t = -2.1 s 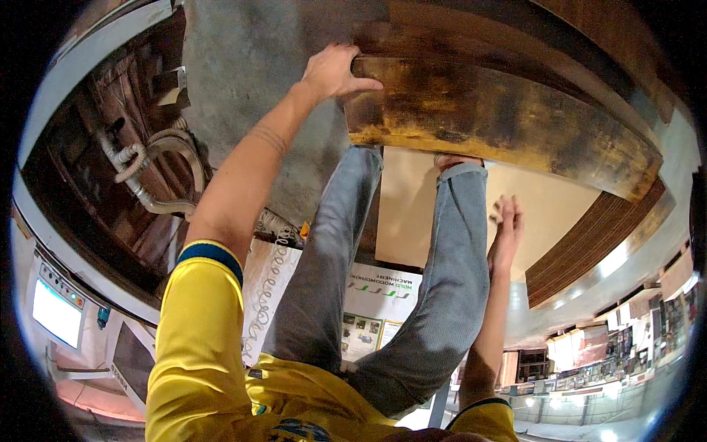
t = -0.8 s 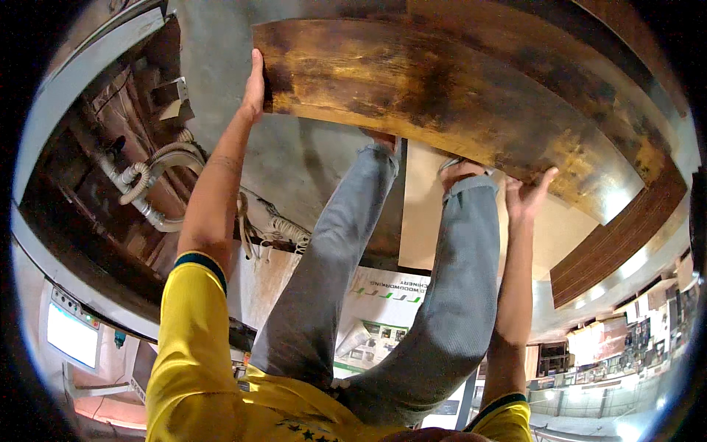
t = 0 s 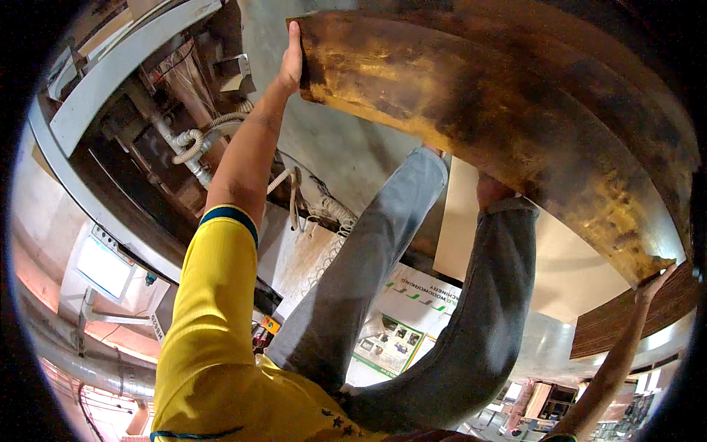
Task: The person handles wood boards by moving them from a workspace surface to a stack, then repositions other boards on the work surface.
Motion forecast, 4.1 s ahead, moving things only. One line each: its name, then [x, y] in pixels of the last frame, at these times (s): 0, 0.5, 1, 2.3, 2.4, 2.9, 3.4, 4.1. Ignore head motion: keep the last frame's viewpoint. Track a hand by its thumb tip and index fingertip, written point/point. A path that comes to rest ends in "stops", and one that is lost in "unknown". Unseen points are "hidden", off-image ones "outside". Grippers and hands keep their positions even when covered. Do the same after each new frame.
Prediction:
bundle of brown wood boards: [503, 124] [472, 142] [189, 272] [96, 174] [98, 162] [86, 152] [88, 147] [98, 137]
left hand: [292, 25]/[315, 34] [234, 52]/[272, 66] [86, 193]/[122, 185] [172, 286]/[186, 307] [185, 253]/[190, 271] [186, 296]/[180, 293] [184, 275]/[182, 271] [183, 266]/[185, 267]
right hand: [671, 265]/[663, 257] [665, 279]/[662, 267] outside outside [114, 337]/[123, 290] [69, 270]/[69, 199] [68, 263]/[67, 177] [83, 236]/[89, 161]

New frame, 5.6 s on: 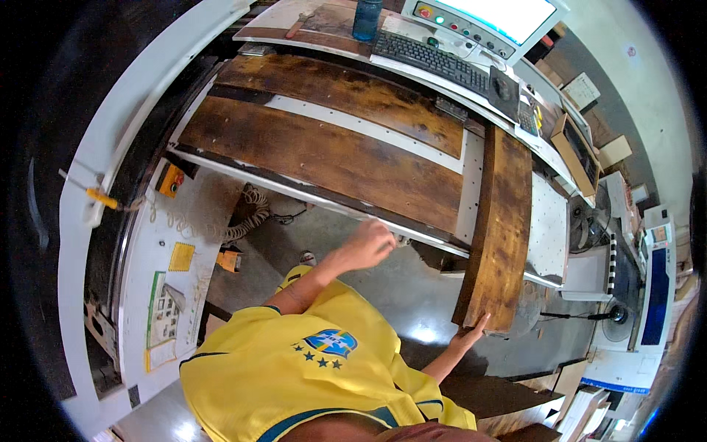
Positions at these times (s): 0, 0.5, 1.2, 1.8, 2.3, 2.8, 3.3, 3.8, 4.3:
bundle of brown wood boards: [503, 227] [513, 194] stops
brown wood board: [348, 94] [348, 94] [367, 97] [359, 103] [345, 131] [336, 150] [356, 156] stops
left hand: [389, 246]/[390, 243] [258, 165]/[257, 163] [276, 181]/[269, 170] [281, 182]/[274, 168] [306, 144]/[306, 154] [337, 193]/[339, 200] [317, 184]/[319, 193] [421, 192]/[418, 198] [440, 277]/[427, 282]
right hand: [489, 317]/[483, 310] [503, 300]/[514, 308] [452, 139]/[470, 137] [460, 128]/[469, 128] [457, 173]/[454, 183] [483, 191]/[479, 192] [508, 251]/[516, 251] [490, 319]/[496, 323] [431, 344]/[421, 338]

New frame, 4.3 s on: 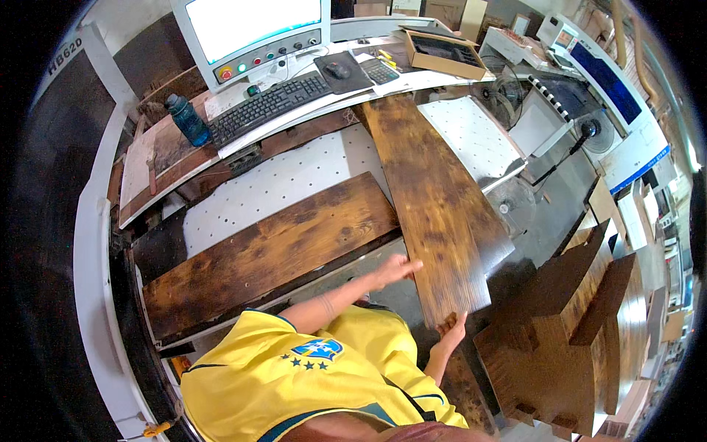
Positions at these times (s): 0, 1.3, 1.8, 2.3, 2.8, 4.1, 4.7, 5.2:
brown wood board: [429, 204] [238, 292] [210, 269] [197, 220] [206, 213] [196, 218] [191, 216] [161, 238]
left hand: [421, 263]/[416, 273] [246, 303]/[259, 309] [214, 294]/[203, 301] [206, 267]/[195, 270] [195, 253]/[177, 268] [177, 260]/[161, 276] [177, 257]/[161, 271] [204, 264]/[200, 259]
right hand: [463, 311]/[453, 311] [397, 260]/[400, 253] [302, 247]/[308, 240] [302, 186]/[310, 171] [308, 196]/[304, 175] [285, 205]/[278, 179] [283, 204]/[281, 177] [277, 200]/[278, 183]

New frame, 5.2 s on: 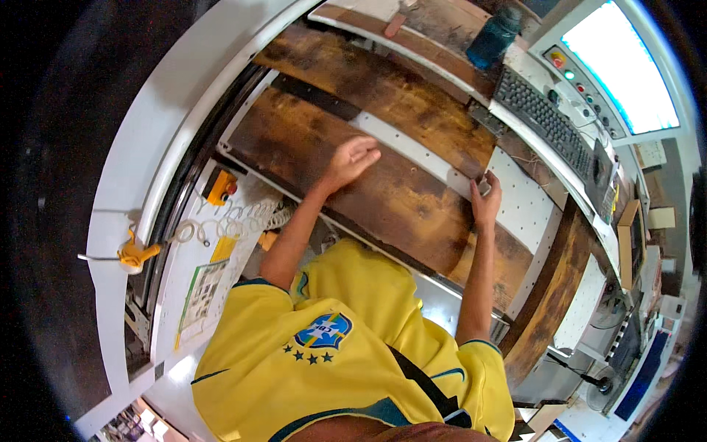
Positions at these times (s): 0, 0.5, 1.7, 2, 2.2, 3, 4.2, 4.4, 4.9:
yellow air blow gun with coiled hose: [137, 255] [134, 253] [279, 231] [312, 244] [125, 257] [140, 243] stops
left hand: [370, 153]/[368, 141] [145, 240]/[132, 244] [283, 235]/[275, 239] [313, 247]/[304, 248] [129, 246]/[137, 229] [227, 196]/[212, 192] [379, 280]/[382, 275] [370, 289]/[373, 285] [364, 305]/[369, 301]
right hand: [470, 183]/[486, 173] [474, 196]/[479, 193] [517, 253]/[531, 257] [450, 206]/[459, 195] [414, 200]/[415, 205] [449, 246]/[442, 250] [399, 287]/[396, 280] [382, 301]/[386, 292] [369, 303]/[373, 309]

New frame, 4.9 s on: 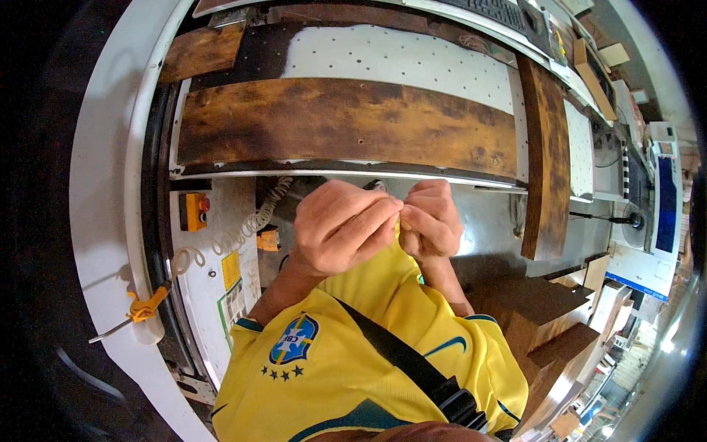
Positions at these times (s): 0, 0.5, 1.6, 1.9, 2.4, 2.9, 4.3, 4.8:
left hand: [390, 210]/[393, 199] [403, 186]/[403, 178] [369, 171]/[361, 181] [368, 167]/[365, 178] [366, 178]/[360, 189] stops
right hand: [393, 208]/[402, 208] [405, 190]/[412, 186] [388, 195]/[372, 178] [388, 198]/[372, 176] [385, 205]/[371, 185] stops

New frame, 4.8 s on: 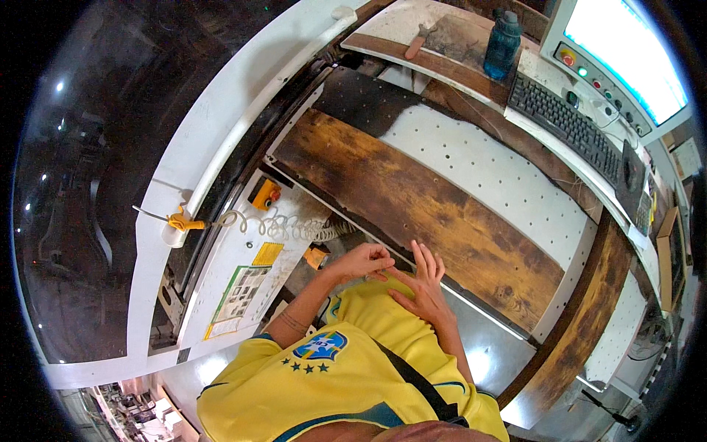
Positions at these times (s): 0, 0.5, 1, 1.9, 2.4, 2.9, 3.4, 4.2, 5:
brown wood board: [324, 74] [324, 74] [324, 74] [324, 74] [324, 74] [324, 74] [324, 74] [481, 146] [480, 196]
left hand: [392, 260]/[389, 266] [394, 260]/[391, 269] [393, 262]/[390, 269] [409, 256]/[406, 267] [418, 255]/[411, 262] [413, 255]/[405, 260] [400, 237]/[398, 242] [403, 250]/[403, 255] [406, 171]/[409, 183]
right hand: [392, 290]/[392, 269] [392, 292]/[392, 269] [392, 294]/[391, 271] [404, 293]/[407, 266] [411, 288]/[414, 264] [406, 287]/[407, 261] [510, 237]/[508, 238] [571, 198]/[586, 198] [554, 263]/[576, 264]

